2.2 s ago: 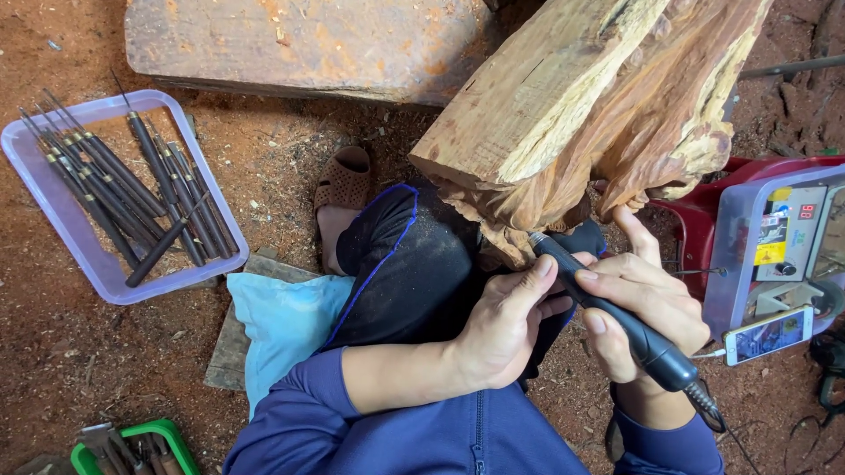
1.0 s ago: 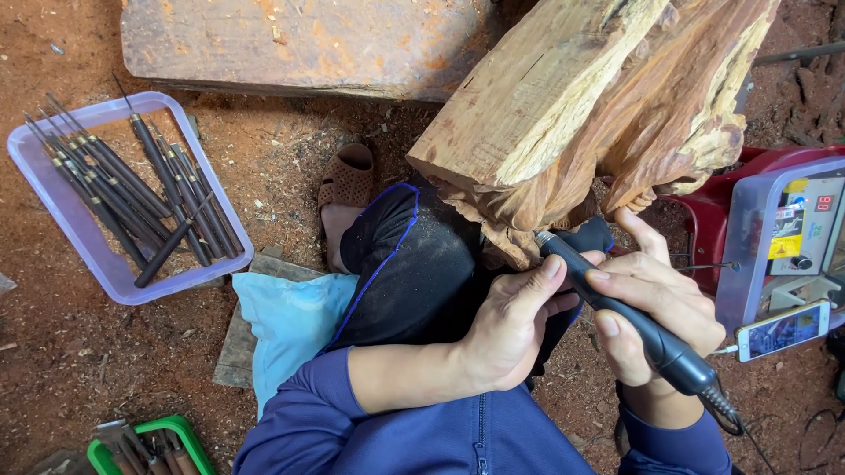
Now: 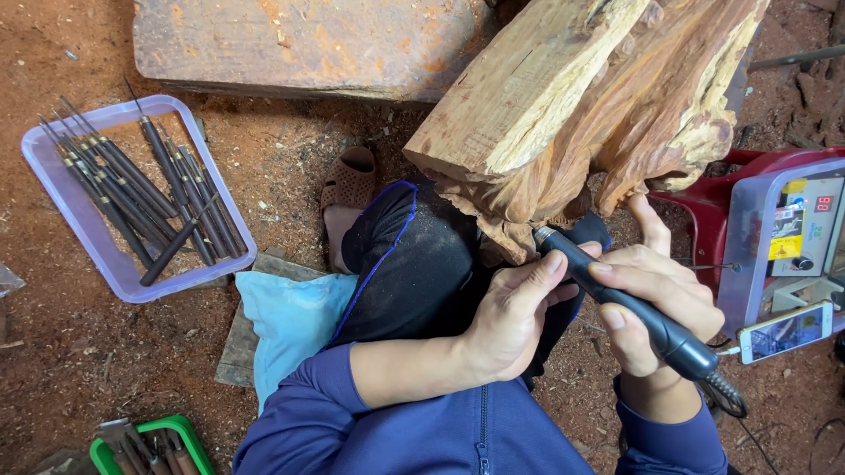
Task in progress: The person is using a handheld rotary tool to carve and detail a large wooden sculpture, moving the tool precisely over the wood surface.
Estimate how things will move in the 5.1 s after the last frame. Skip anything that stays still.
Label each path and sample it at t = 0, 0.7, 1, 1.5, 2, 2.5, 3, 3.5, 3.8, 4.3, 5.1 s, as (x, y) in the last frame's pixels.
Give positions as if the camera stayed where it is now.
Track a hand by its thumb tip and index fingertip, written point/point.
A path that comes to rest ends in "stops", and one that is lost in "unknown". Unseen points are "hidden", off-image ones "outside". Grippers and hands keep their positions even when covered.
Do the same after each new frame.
black handheld rotary tool with cord: (629, 305) (664, 340) (637, 323) (622, 314) (643, 316) (644, 313) (658, 307) (655, 336) (672, 298) (654, 297) (680, 324)
left hand: (559, 259)/(589, 250) (590, 280)/(618, 275) (568, 262)/(601, 246) (556, 257)/(591, 242) (580, 257)/(606, 247) (577, 256)/(603, 244) (592, 251)/(613, 245) (661, 293)/(690, 285) (690, 270)/(705, 277) (665, 248)/(685, 260) (695, 281)/(696, 294)
right hand: (609, 310)/(596, 273) (627, 342)/(641, 308) (595, 306)/(589, 264) (576, 291)/(575, 254) (602, 291)/(601, 246) (600, 286)/(597, 248) (617, 279)/(614, 239) (717, 311)/(667, 315) (561, 316)/(563, 311) (586, 356)/(581, 363) outside/(827, 355)

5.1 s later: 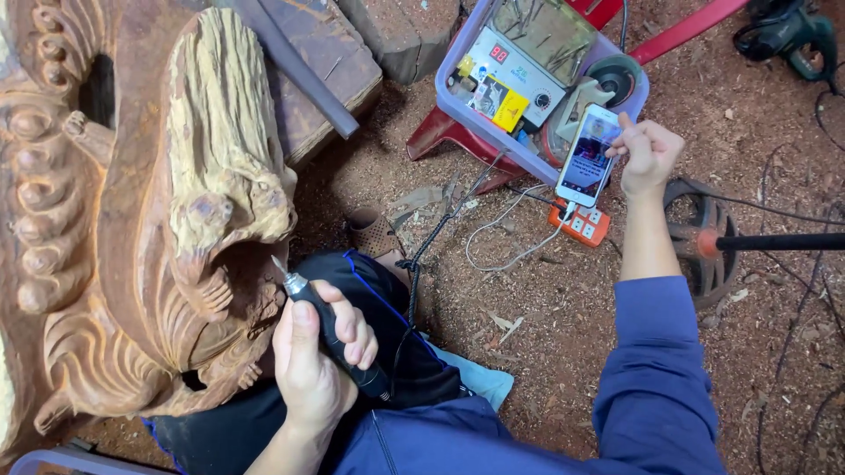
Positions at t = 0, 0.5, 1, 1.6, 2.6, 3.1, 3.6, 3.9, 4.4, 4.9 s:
black handheld rotary tool with cord: (335, 336) (337, 334) (346, 330) (357, 328) (380, 318) (355, 327) (340, 344) (344, 345) (336, 360) (307, 422)
left hand: (301, 305)/(337, 297) (305, 302)/(341, 297) (330, 299)/(356, 298) (350, 291)/(374, 290) (342, 308)/(359, 277) (288, 336)/(310, 307) (295, 341)/(312, 309) (293, 346)/(315, 319) (289, 351)/(317, 332) (242, 408)/(266, 360)
right hand: (628, 136)/(613, 148) (648, 181)/(635, 189) (510, 289)/(502, 305) outside (408, 331)/(393, 276) (396, 330)/(372, 285) (374, 360)/(351, 304) (379, 356)/(360, 300) (382, 374)/(351, 326) (318, 446)/(298, 371)

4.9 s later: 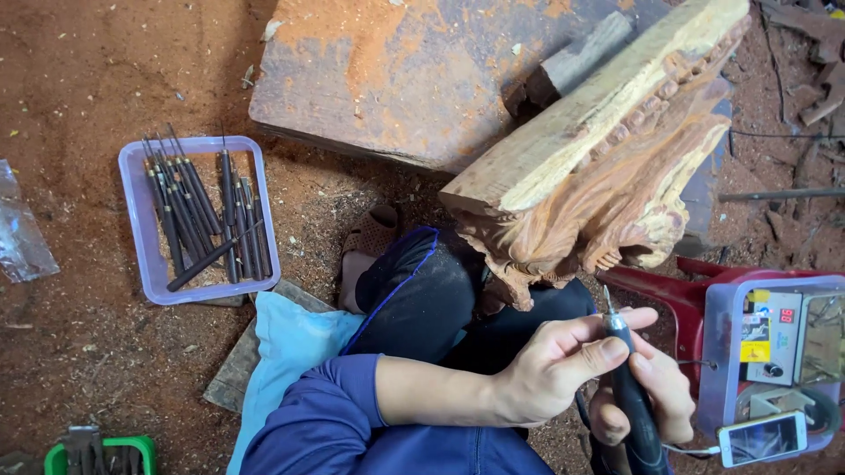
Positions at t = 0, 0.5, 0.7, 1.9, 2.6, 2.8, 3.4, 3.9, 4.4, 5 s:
black handheld rotary tool with cord: (634, 398) (594, 369) (595, 369) (735, 271) (700, 299) (711, 295) (751, 287) (753, 267) (780, 253) (783, 266)
large carved wooden sculpture: (601, 158) (601, 158) (601, 158) (609, 155) (645, 162) (645, 165) (650, 187) (639, 193) (651, 187) (637, 189)
left hand: (622, 346)/(646, 337) (567, 315)/(587, 288) (547, 310)/(577, 287) (534, 245)/(457, 164) (528, 242)/(476, 168) (538, 247)/(488, 174) (550, 335)/(508, 260) (535, 324)/(502, 249) (554, 322)/(524, 253) (535, 306)/(512, 244)
right hand: (618, 418)/(643, 362) (570, 348)/(586, 307) (567, 353)/(576, 308) (734, 233)/(757, 206) (721, 270)/(735, 247) (725, 260)/(741, 240) (748, 254)/(766, 230) (745, 226)/(751, 196) (766, 216)/(769, 184) (765, 224)/(784, 195)

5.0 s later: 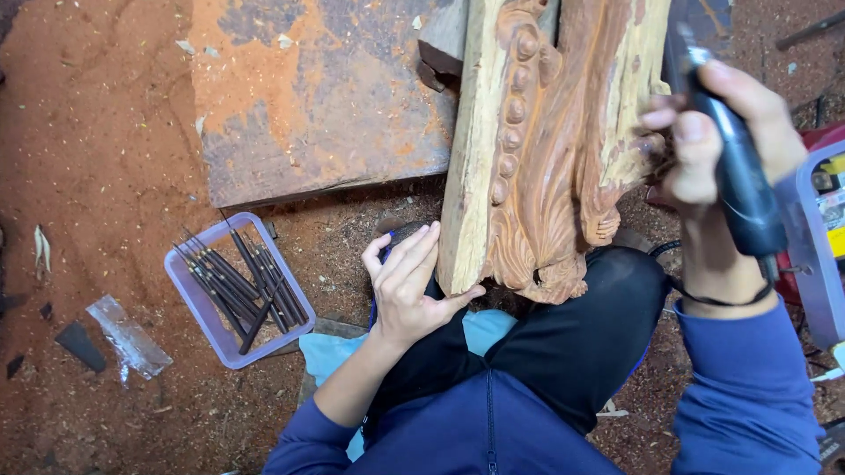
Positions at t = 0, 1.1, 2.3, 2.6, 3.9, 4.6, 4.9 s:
black handheld rotary tool with cord: (737, 158) hidden (616, 373) (602, 354) (596, 287) (594, 270) (597, 267)
large carved wooden sculpture: (554, 125) (512, 155) stops
left hand: (486, 291)/(442, 236) (556, 409)/(573, 399) (558, 317)/(577, 308) (529, 293)/(550, 300) (517, 257)/(531, 257) (532, 269)/(545, 238) (534, 278)/(550, 241)

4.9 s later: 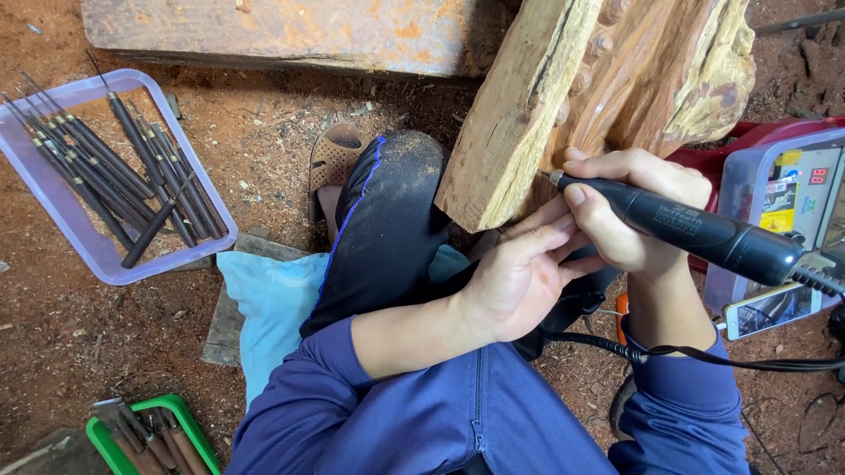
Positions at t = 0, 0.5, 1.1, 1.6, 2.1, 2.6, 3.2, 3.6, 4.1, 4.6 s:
black handheld rotary tool with cord: (676, 226) (680, 223) (675, 226) (685, 215) (676, 247) (643, 292) (636, 274) (629, 278) (616, 279) (629, 265)
left hand: (566, 225)/(589, 185) (572, 230)/(595, 184) (572, 235)/(597, 188) (575, 235)/(603, 181) (569, 240)/(595, 204) (542, 271)/(577, 230) (536, 255)/(576, 212) (532, 261)/(572, 217) (517, 259)/(565, 214) (527, 258)/(575, 205)
right hand: (576, 183)/(577, 166) (576, 179)/(575, 162) (574, 182)/(574, 167) (583, 175)/(579, 159) (582, 197)/(581, 172) (567, 238)/(563, 212) (558, 219)/(560, 190) (550, 221)/(548, 196) (538, 217)/(538, 195) (552, 203)/(552, 178)

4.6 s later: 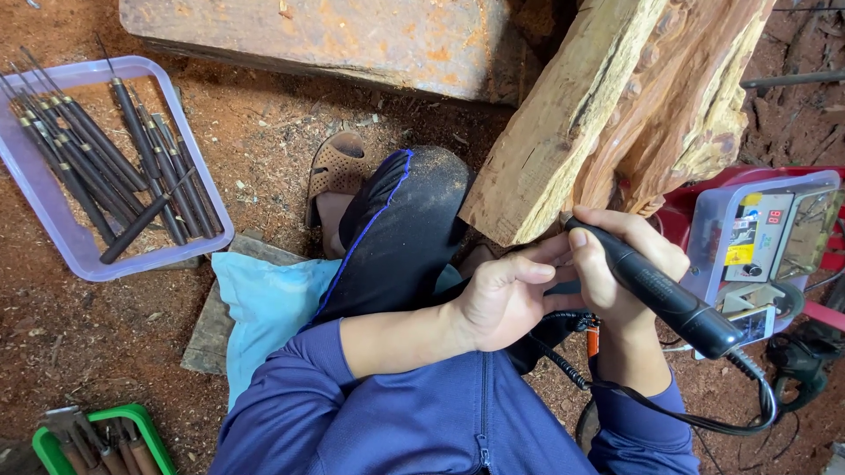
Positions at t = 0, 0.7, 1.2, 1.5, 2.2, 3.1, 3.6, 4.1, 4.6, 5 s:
black handheld rotary tool with cord: (651, 286) (660, 285) (664, 278) (675, 267) (679, 270) (665, 291) stops
left hand: (552, 275)/(593, 229) (560, 289)/(592, 239) (564, 280)/(598, 228) (567, 280)/(601, 226) (566, 293)/(595, 234) (565, 302)/(589, 248) (558, 290)/(590, 240) (550, 288)/(589, 238) stops
right hand: (581, 225)/(581, 203) (586, 233)/(584, 210) (594, 223)/(594, 198) (598, 225)/(596, 201) (602, 228)/(595, 203) (600, 258)/(593, 229) (603, 256)/(600, 226) (607, 257)/(604, 225) (616, 263)/(616, 229) (617, 268)/(618, 232)

